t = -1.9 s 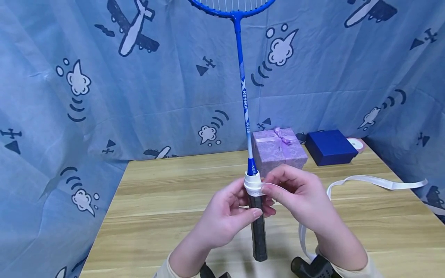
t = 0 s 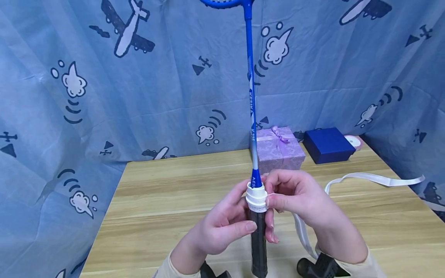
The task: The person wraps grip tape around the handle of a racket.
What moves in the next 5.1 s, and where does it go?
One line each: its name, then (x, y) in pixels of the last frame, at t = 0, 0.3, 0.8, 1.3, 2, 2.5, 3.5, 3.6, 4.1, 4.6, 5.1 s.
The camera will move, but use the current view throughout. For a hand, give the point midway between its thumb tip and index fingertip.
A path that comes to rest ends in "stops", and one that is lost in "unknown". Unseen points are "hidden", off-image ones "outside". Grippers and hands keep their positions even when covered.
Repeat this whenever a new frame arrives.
blue badminton racket: (252, 104) (251, 102) (249, 98) (240, 94) (237, 98) (233, 101) (233, 100) (236, 102) (241, 100) (243, 100) (253, 101)
white grip tape: (259, 199) (260, 199) (255, 197) (256, 193) (252, 185) (252, 185) (253, 188) (255, 190) (254, 192) (255, 193) (250, 188)
left hand: (267, 201) (267, 202) (262, 197) (262, 193) (260, 186) (260, 186) (261, 190) (262, 191) (260, 191) (261, 190) (262, 187)
right hand: (274, 197) (273, 198) (263, 188) (263, 179) (259, 179) (262, 179) (263, 181) (263, 181) (263, 183) (262, 185) (258, 183)

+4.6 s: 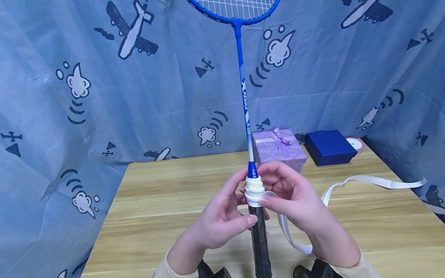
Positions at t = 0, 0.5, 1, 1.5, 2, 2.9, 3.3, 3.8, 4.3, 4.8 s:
blue badminton racket: (245, 101) (255, 102) (247, 101) (248, 100) (243, 100) (243, 102) (240, 100) (237, 99) (229, 99) (236, 97)

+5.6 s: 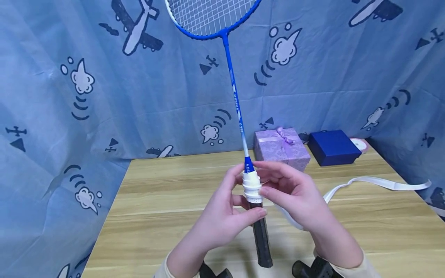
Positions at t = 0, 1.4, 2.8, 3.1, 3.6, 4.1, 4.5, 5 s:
blue badminton racket: (236, 102) (247, 102) (248, 103) (246, 101) (245, 102) (244, 101) (246, 103) (251, 100)

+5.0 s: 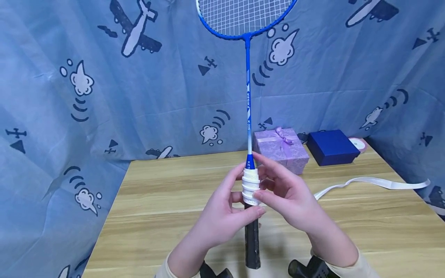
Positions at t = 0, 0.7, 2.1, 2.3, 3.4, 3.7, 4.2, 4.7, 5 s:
right hand: (261, 174) (264, 175) (265, 186) stops

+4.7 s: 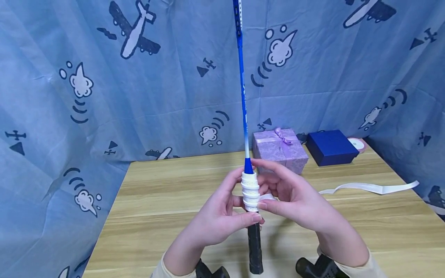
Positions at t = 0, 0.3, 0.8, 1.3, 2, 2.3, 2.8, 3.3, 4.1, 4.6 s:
blue badminton racket: (244, 104) (246, 104) (241, 101) (239, 101) (253, 94) (242, 95) (236, 94) (241, 91) (229, 96) (234, 97)
white grip tape: (252, 194) (252, 194) (252, 194) (252, 194) (253, 186) stops

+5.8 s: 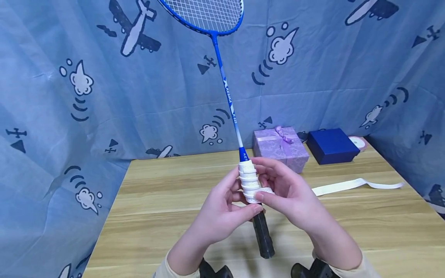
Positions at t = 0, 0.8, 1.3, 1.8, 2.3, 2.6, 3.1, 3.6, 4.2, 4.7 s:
blue badminton racket: (228, 95) (229, 95) (230, 94) (236, 88) (229, 89) (230, 91) (231, 91) (242, 82) stops

